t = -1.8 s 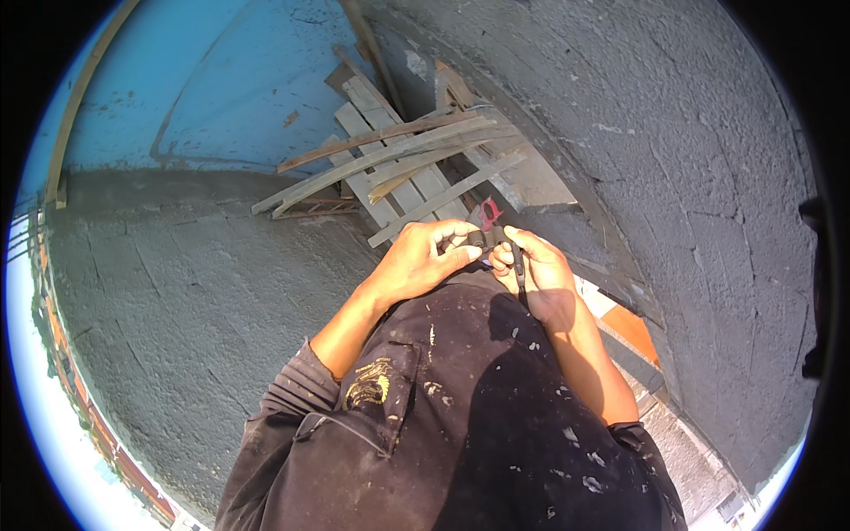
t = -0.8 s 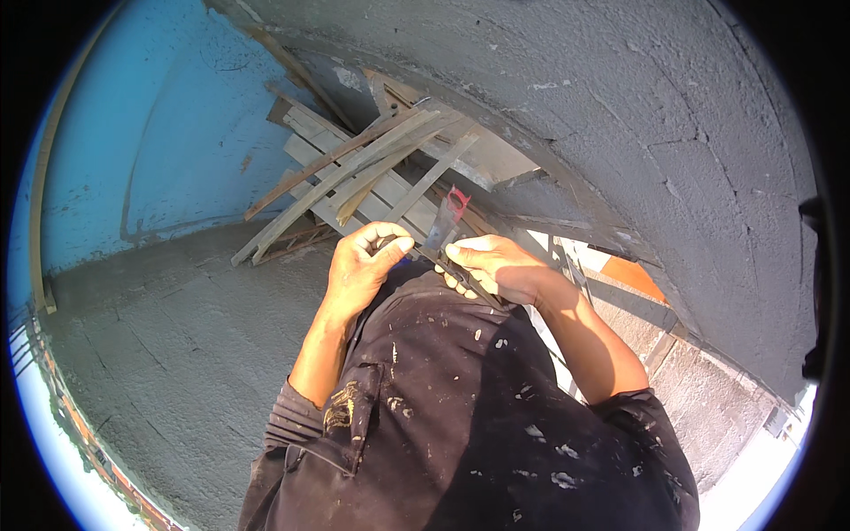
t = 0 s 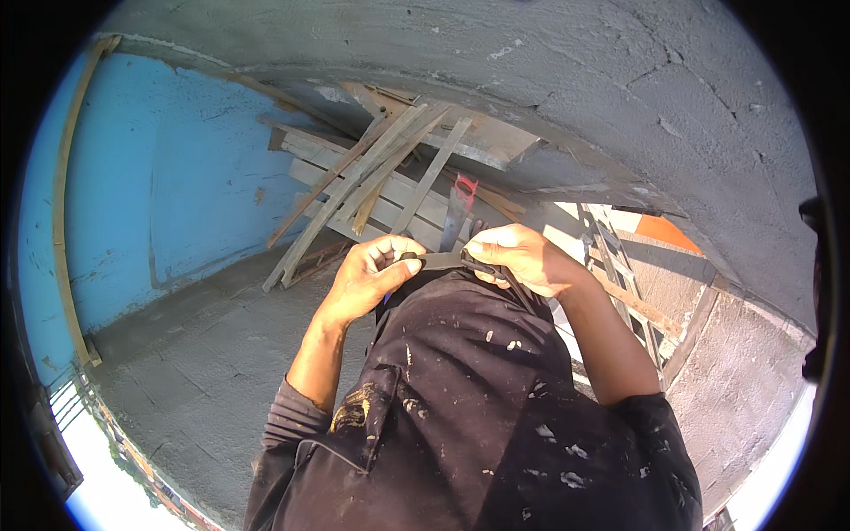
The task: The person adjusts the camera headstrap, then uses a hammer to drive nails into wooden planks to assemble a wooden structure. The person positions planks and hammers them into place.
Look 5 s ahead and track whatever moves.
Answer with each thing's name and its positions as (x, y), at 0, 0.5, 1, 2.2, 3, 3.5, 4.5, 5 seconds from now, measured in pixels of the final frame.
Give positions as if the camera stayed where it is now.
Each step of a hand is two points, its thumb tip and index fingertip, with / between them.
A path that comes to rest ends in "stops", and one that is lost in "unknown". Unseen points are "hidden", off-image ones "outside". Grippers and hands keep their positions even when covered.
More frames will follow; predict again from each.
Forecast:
black waist bag with buckle strap: (442, 260) (457, 282) (491, 264) (512, 277) (417, 272) (411, 274) (417, 252) (431, 272)
left hand: (418, 265)/(419, 254) (414, 323)/(413, 304) (485, 274)/(483, 258) (507, 251)/(511, 232) (383, 305)/(388, 293) (376, 283)/(364, 291) (377, 208)/(384, 220) (410, 295)/(403, 283)
right hand: (470, 247)/(468, 266) (497, 267)/(501, 284) (510, 251)/(517, 272) (524, 330)/(522, 306) (467, 261)/(456, 244) (453, 271)/(450, 247) (445, 277)/(451, 255) (468, 272)/(472, 250)

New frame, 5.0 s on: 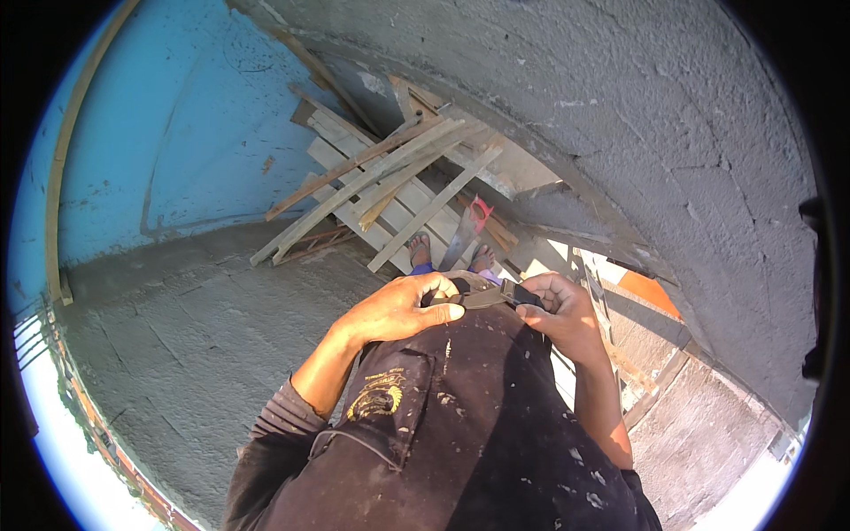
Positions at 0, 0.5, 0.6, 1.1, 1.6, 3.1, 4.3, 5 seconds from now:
black waist bag with buckle strap: (481, 299) (467, 297) (466, 293) (479, 284) (486, 286) (314, 305) (142, 328) (418, 324)
left hand: (458, 316)/(447, 302) (442, 281)/(441, 290) (443, 273)/(441, 286) (459, 298)/(465, 285) (459, 308)/(464, 288) (250, 224)/(273, 224) (140, 414)/(175, 383) outside/(167, 511)
right hand: (519, 307)/(523, 286) (497, 323)/(500, 301) (496, 320)/(499, 298) (505, 304)/(506, 285) (514, 287)/(513, 277) (548, 390)/(541, 384) (558, 347)/(550, 338) (473, 320)/(463, 269)

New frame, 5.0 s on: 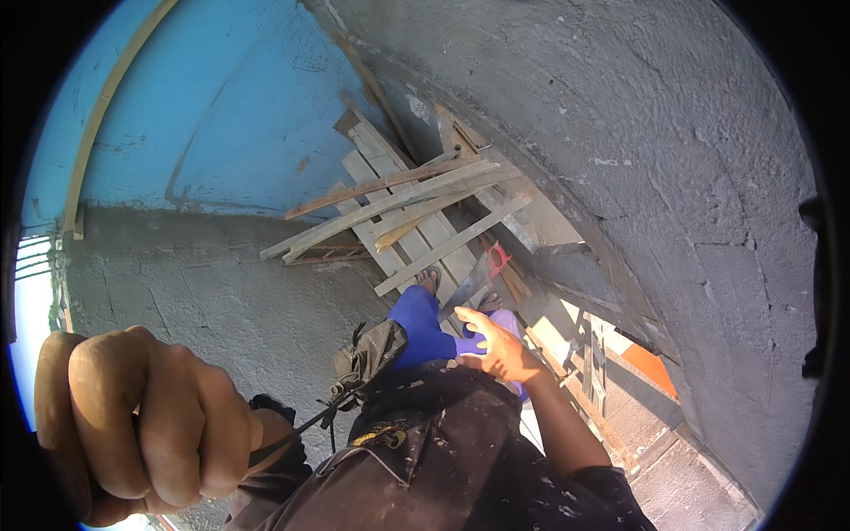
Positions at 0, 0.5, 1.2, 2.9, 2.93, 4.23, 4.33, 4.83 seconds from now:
black waist bag with buckle strap: (368, 358) (431, 279) (491, 270) (521, 276) (521, 276) (524, 263) (523, 264) (516, 267)
left hand: (95, 505)/(81, 446) (479, 151)/(497, 156) (511, 229)/(515, 230) (505, 280)/(502, 283) (508, 278)/(506, 279) (526, 245)/(531, 248) stops
right hand: (460, 365)/(462, 312) (419, 324)/(400, 297) (469, 302)/(458, 292) (549, 270)/(548, 264) (548, 270)/(548, 263) (536, 252)/(538, 246) stops

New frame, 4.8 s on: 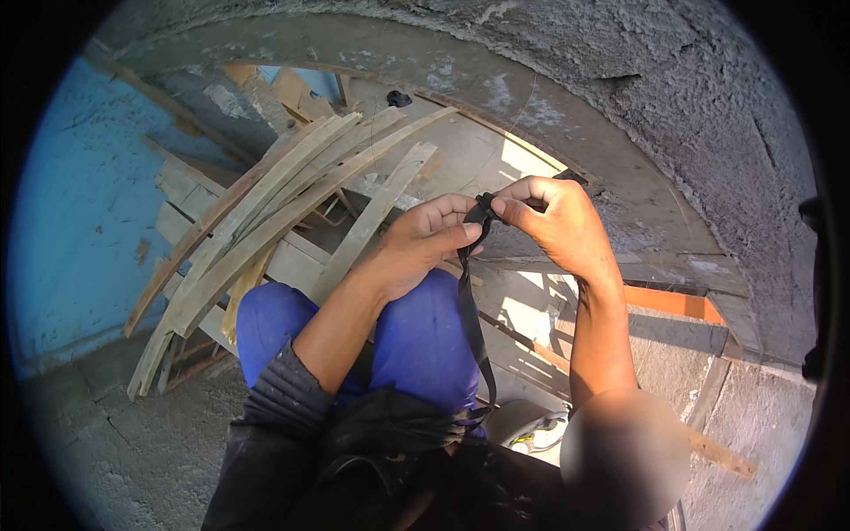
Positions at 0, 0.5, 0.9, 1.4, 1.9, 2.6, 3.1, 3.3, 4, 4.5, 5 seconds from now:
black waist bag with buckle strap: (466, 281) (476, 283) (492, 286) (485, 276) (494, 257) (483, 259) (456, 281) (459, 284) (472, 306) (472, 326) (481, 307)
left hand: (474, 222)/(481, 208) (484, 220)/(476, 205) (486, 229)/(482, 206) (487, 232)/(477, 195) (488, 255)/(488, 245) (494, 275)/(494, 240) (484, 242)/(489, 250) (484, 249)/(491, 254) (491, 275)/(495, 285) (477, 290)/(485, 305) (476, 316)/(480, 322)
right hand: (500, 206)/(499, 204) (503, 191)/(505, 178) (502, 206)/(516, 210) (502, 222)/(491, 203) (526, 245)/(549, 181) (508, 280)/(515, 247) (511, 255)/(520, 249) (509, 258)/(518, 249) (516, 276)/(519, 264) (502, 306)/(500, 285) (527, 277)/(531, 267)

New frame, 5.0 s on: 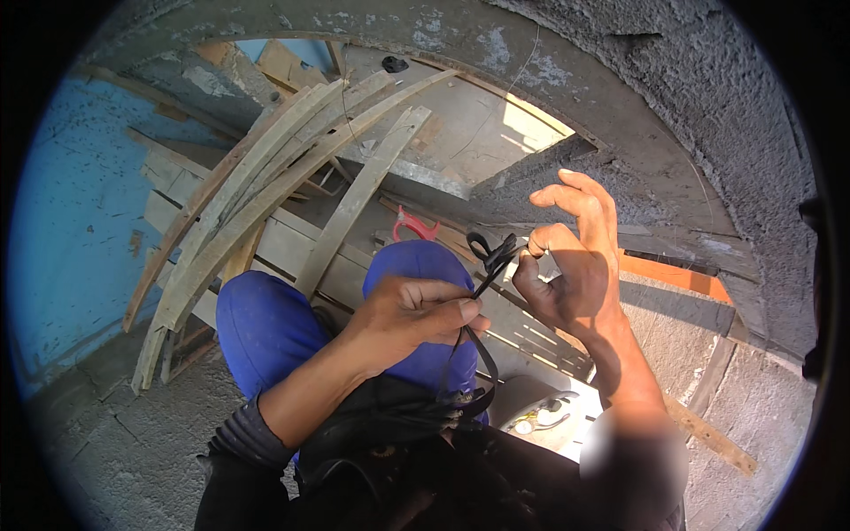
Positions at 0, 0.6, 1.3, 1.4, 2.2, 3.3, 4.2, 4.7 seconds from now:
black waist bag with buckle strap: (478, 292) (482, 307) (513, 348) (513, 344) (519, 332) (491, 317) (503, 338) (465, 338)
left hand: (473, 303)/(478, 307) (484, 325)/(489, 329) (490, 363)/(488, 354) (490, 359)/(489, 349) (497, 321)/(506, 306) (481, 282)/(493, 287) (464, 378)/(465, 361) (404, 379)/(408, 357)
right hand: (531, 258)/(536, 249) (520, 301)/(529, 293) (508, 303)/(500, 290) (511, 294)/(505, 285) (550, 289)/(545, 270) (519, 281)/(518, 266) (578, 243)/(581, 226) (578, 274)/(576, 264)

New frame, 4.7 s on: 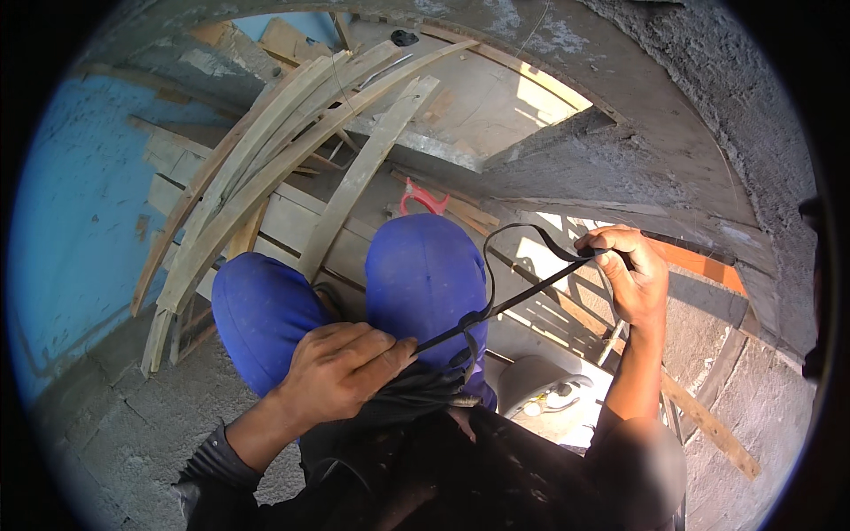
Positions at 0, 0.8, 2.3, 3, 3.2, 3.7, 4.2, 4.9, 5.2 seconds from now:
black waist bag with buckle strap: (471, 320) (450, 349) (470, 345) (467, 336) (467, 331) (479, 337) (485, 329) (480, 341) (507, 298)
left hand: (405, 363)/(410, 340) (399, 365)/(407, 337) (460, 363)/(467, 321) (454, 359)/(458, 316) (456, 355)/(452, 309) (456, 341)/(447, 331) (463, 333)/(457, 337) (428, 354)/(421, 328) (506, 322)/(502, 313)
right hand: (595, 255)/(594, 243) (482, 324)/(481, 310) (485, 350)/(485, 336) (485, 341)/(488, 326) (480, 353)/(482, 319) (482, 358)/(475, 317) (498, 337)/(492, 305) (493, 327)/(483, 295) (549, 320)/(539, 278)

